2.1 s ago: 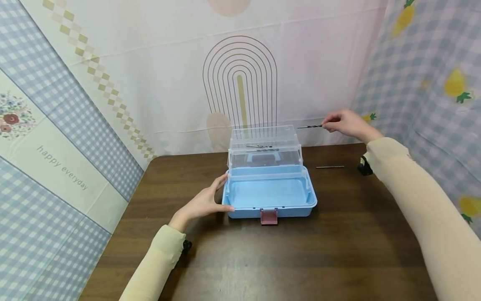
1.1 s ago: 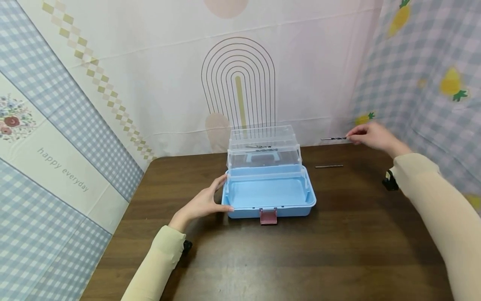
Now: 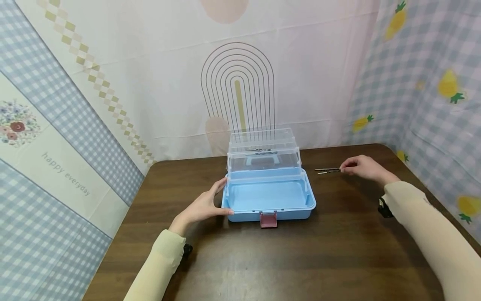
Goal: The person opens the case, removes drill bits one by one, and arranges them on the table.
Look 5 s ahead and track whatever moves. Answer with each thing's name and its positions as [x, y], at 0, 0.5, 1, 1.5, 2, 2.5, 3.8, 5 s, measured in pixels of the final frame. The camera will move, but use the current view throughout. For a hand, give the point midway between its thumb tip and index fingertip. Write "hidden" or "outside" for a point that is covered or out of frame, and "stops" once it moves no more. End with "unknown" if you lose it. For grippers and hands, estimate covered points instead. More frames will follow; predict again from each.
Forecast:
right hand: [342, 169] [343, 174] [342, 174] [340, 174] [341, 174] [341, 174] [324, 139] [280, 127]

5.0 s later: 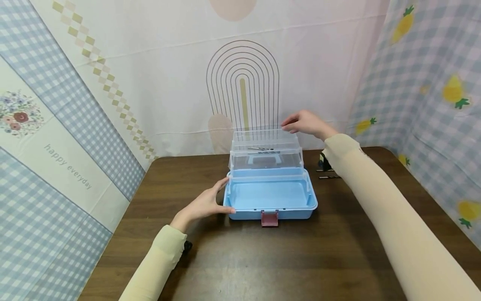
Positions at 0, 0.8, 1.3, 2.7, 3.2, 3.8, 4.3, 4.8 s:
right hand: [284, 127] [276, 141] [276, 147] [278, 149] [279, 147] [279, 149] [278, 147] [280, 144]

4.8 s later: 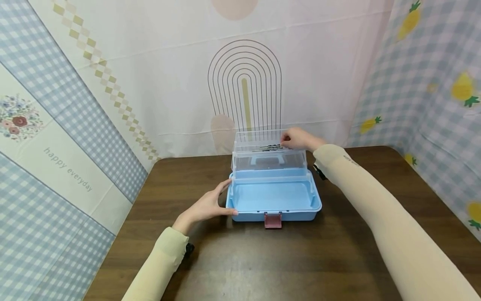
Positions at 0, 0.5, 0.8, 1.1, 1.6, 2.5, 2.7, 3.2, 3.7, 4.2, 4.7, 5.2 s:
dark twist drill bit: [271, 145] [271, 141] [271, 137] [277, 133] [301, 128] [339, 123] [341, 128] [348, 140] [344, 157] [340, 179] [339, 186] [338, 186]
right hand: [283, 144] [283, 141] [283, 137] [291, 132] [315, 128] [353, 122] [355, 127] [363, 138] [359, 156] [353, 175] [351, 183] [351, 184]

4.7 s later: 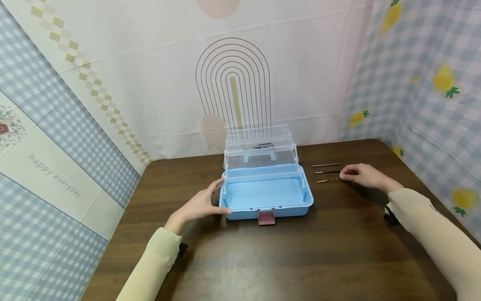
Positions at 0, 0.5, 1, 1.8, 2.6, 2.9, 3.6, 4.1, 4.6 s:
right hand: [341, 177] [340, 178] [340, 178] [339, 178] [340, 176] [339, 175] [327, 150] [302, 134] [280, 129]

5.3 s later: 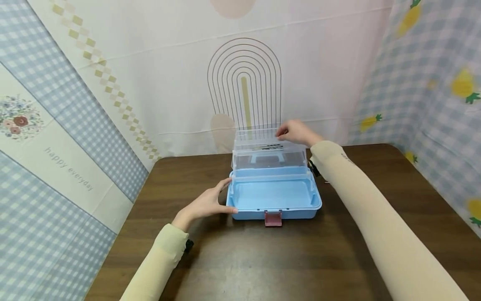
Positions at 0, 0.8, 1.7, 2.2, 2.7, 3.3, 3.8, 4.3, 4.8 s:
short thin twist drill bit: [271, 147] [271, 147] [269, 147] [270, 148] [269, 145] [269, 139] [274, 143] [288, 143] [305, 146]
right hand: [279, 138] [275, 141] [274, 145] [279, 147] [279, 144] [280, 140] [286, 143] [299, 143] [315, 146]

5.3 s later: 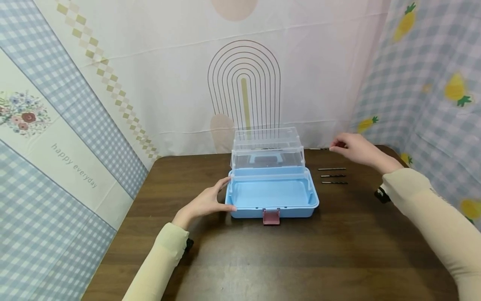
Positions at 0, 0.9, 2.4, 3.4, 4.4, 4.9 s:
short thin twist drill bit: [319, 149] [332, 182] [335, 189] stops
right hand: [331, 151] [342, 181] [344, 189] [333, 154] [294, 129] [286, 132]

